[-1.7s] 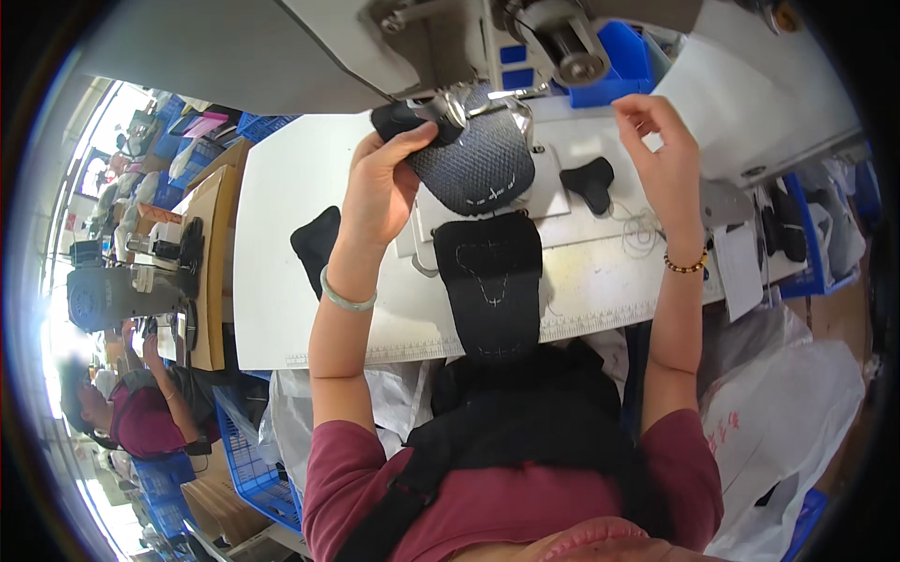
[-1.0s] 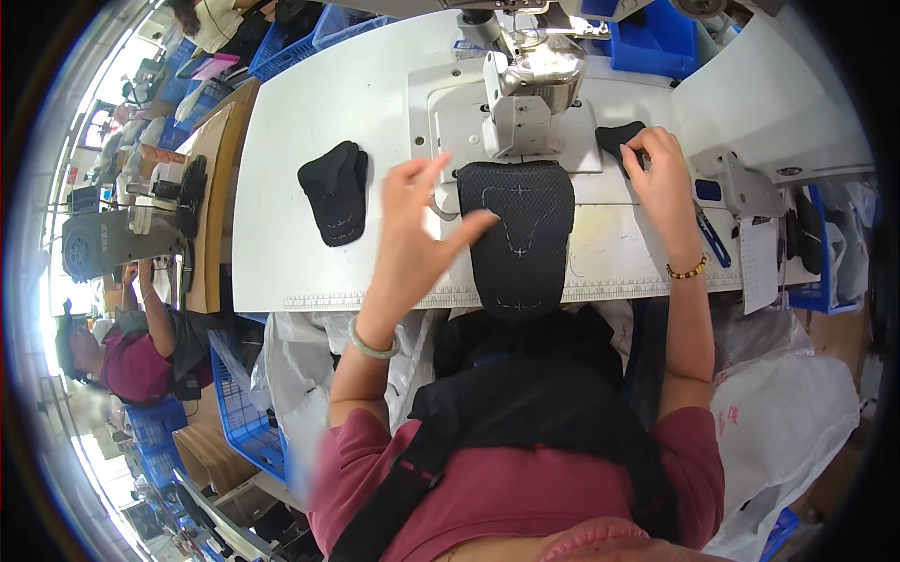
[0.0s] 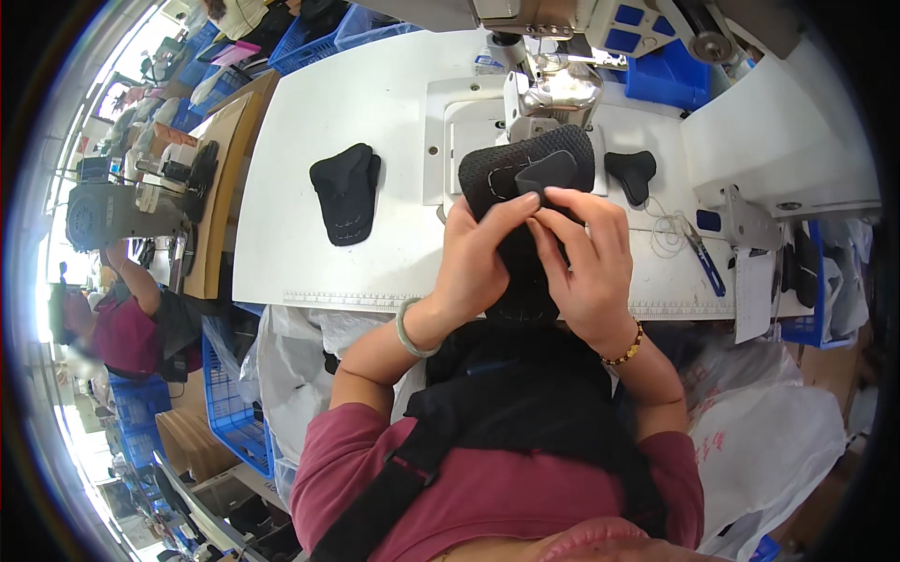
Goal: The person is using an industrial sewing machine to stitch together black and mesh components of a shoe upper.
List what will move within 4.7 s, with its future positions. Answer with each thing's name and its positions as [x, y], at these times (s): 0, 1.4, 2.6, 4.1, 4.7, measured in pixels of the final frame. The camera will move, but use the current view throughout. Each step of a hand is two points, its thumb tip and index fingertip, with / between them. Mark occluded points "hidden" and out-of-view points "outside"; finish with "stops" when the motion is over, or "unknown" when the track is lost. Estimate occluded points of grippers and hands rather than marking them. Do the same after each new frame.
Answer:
black mesh shoe tongue: [523, 204] [530, 188] [528, 170] [510, 110] [517, 123]
small black T-shaped patch: [547, 178] [538, 160] [516, 139] [489, 78] [498, 85]
left hand: [516, 206]/[518, 186] [528, 175]/[543, 170] [525, 157]/[528, 149] [494, 71]/[507, 69] [508, 80]/[516, 70]
right hand: [538, 224]/[544, 209] [547, 183]/[559, 191] [551, 184]/[551, 155] [575, 154]/[559, 113] [571, 162]/[545, 109]

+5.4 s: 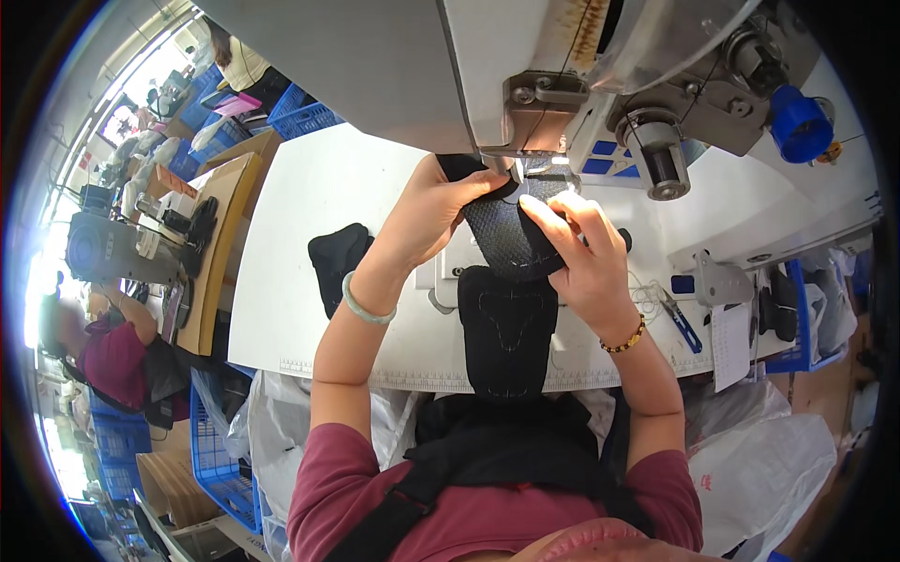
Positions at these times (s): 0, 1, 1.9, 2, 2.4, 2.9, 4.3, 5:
small black T-shaped patch: [485, 174] [480, 177] [465, 170] [466, 170] [461, 175] [469, 178] [480, 199] [484, 206]
left hand: [493, 177]/[501, 164] [499, 185]/[508, 178] [495, 179]/[503, 179] [492, 180]/[505, 180] [497, 187]/[505, 183] [482, 185]/[499, 177] [489, 180]/[495, 167] [493, 193]/[495, 191]
right hand: [552, 253]/[529, 206] [559, 254]/[524, 208] [576, 231]/[556, 202] [572, 226]/[558, 199] [589, 218]/[565, 190] [594, 199]/[577, 170] [561, 224]/[544, 209] [567, 219]/[573, 221]

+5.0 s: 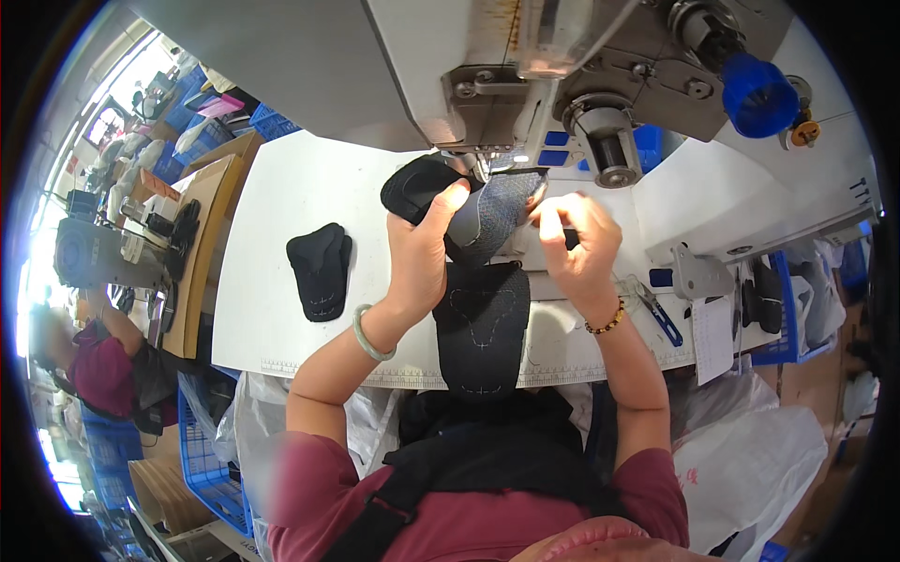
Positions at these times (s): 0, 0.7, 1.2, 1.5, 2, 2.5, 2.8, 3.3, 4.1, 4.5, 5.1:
black mesh shoe tongue: [471, 207] [475, 205] [487, 200] [489, 201] [493, 193] [493, 198] [492, 202] [484, 197] [491, 192] stops
small black T-shaped patch: [453, 204] [471, 208] [490, 214] [495, 213] [502, 209] [505, 212] [498, 209] [481, 197] [479, 191] hidden hidden
left hand: [461, 190]/[464, 188] [426, 226]/[425, 203] [478, 246]/[467, 168] [480, 241]/[485, 187] [479, 227]/[499, 213] [475, 231]/[496, 207] [465, 216]/[484, 203] [461, 201]/[476, 186] [452, 194]/[469, 184] [458, 209]/[470, 192] [448, 210]/[467, 192]
right hand: [537, 214]/[544, 217] [532, 204]/[505, 232] [533, 215]/[516, 235] [532, 216]/[516, 236] [540, 230]/[538, 214] [545, 229]/[536, 218] [534, 239]/[527, 224] [517, 228]/[501, 212] [491, 228]/[492, 206] [497, 225]/[494, 209] [509, 212]/[507, 198]

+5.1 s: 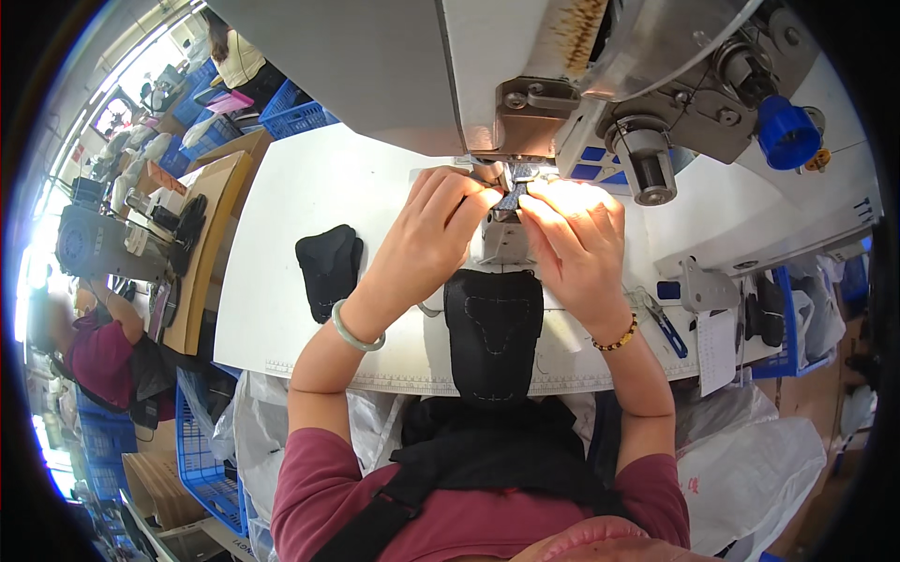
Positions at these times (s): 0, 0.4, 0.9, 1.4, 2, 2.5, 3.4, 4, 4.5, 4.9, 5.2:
black mesh shoe tongue: [512, 197] [518, 194] [505, 224] [510, 228] [505, 218] [507, 210] [511, 196] [484, 200] [481, 213] [484, 218] [486, 225]
small black T-shaped patch: hidden hidden [480, 240] [507, 239] [503, 203] [508, 197] [486, 193] [474, 190] [470, 178] [473, 203] [474, 211]
left hand: [467, 216]/[488, 198] [478, 224]/[505, 205] [467, 246]/[497, 206] [484, 250]/[501, 212] [485, 255]/[508, 226] [486, 228]/[505, 204] [474, 213]/[490, 187] [470, 165]/[479, 162] [474, 181]/[484, 166] [477, 195]/[483, 178] [469, 196]/[477, 189]
right hand: [528, 220]/[528, 206] [536, 212]/[537, 189] [552, 224]/[558, 217] [530, 262]/[535, 248] [546, 268]/[542, 252] [542, 252]/[537, 233] [529, 220]/[529, 200] [534, 218]/[532, 201] [516, 242]/[507, 224] [518, 256]/[504, 233] [524, 254]/[511, 234]

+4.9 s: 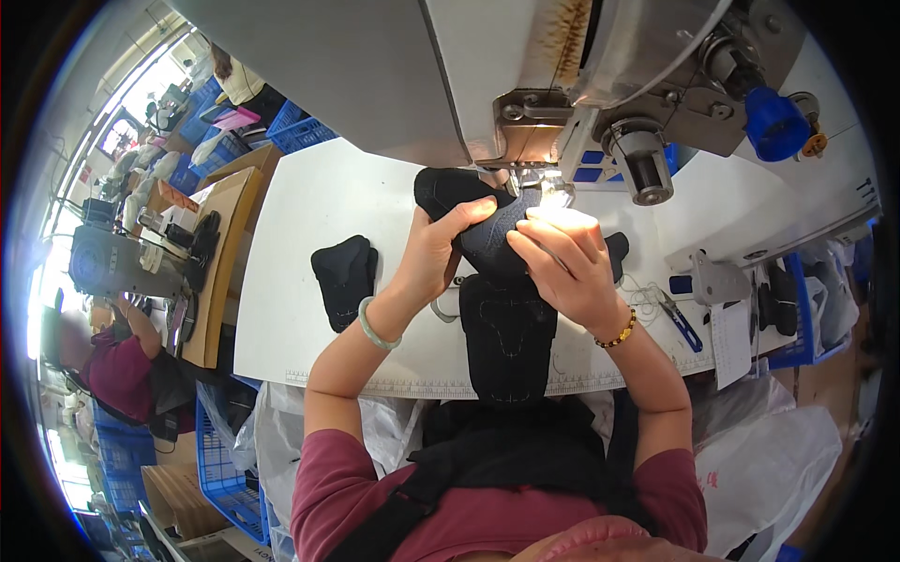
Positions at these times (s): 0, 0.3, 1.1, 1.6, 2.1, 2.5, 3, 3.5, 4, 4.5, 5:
black mesh shoe tongue: [489, 225] [492, 231] [517, 239] [522, 238] [507, 231] [499, 221] [506, 220] [353, 232] [343, 284] stops
small black T-shaped patch: [478, 211] [480, 218] [490, 224] [488, 223] [474, 195] [462, 180] [461, 180] [350, 209] [341, 273] stops
black mesh shoe tongue: [508, 337] [508, 337] [508, 337] [508, 337] [508, 337] [508, 337] [508, 337] [508, 337] [508, 337] [503, 327] [524, 296]
small black T-shaped patch: [617, 249] [617, 249] [617, 249] [617, 249] [617, 249] [617, 249] [617, 249] [617, 249] [613, 254] [545, 311] [545, 296]
left hand: [483, 201]/[488, 184] [475, 203]/[483, 195] [524, 235]/[524, 220] [531, 233]/[529, 220] [502, 206]/[502, 186] [489, 186]/[499, 180] [483, 193]/[495, 188] [339, 204]/[328, 192] [477, 317]/[453, 273] [485, 301]/[486, 276] [518, 276]/[520, 257]
right hand: [527, 259]/[512, 237] [533, 257]/[519, 237] [562, 254]/[558, 232] [569, 249]/[564, 226] [566, 249]/[547, 234] [554, 241]/[542, 225] [584, 223]/[577, 208] [633, 236]/[639, 224] [600, 261]/[606, 256] [520, 328]/[528, 329] [544, 290]/[569, 281]

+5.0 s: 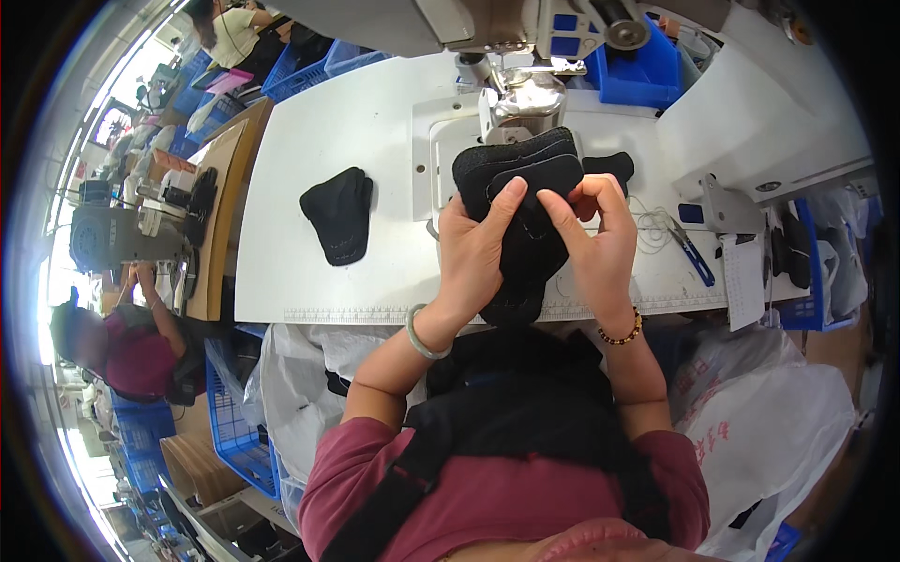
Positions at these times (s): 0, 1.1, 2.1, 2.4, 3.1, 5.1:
black mesh shoe tongue: [520, 204] [516, 230] [519, 192] [508, 182] [503, 177] [491, 135]
small black T-shaped patch: [536, 183] [544, 231] [523, 165] [515, 160] [509, 158] [469, 103]
left hand: [513, 184]/[516, 167] [489, 212]/[472, 205] [512, 176]/[522, 163] [506, 172]/[522, 162] [503, 167]/[517, 163] [462, 91]/[474, 88]
right hand: [543, 201]/[570, 193] [559, 232]/[572, 231] [539, 182]/[554, 192] [528, 180]/[545, 190] [521, 177]/[537, 187] [522, 147]/[506, 112]

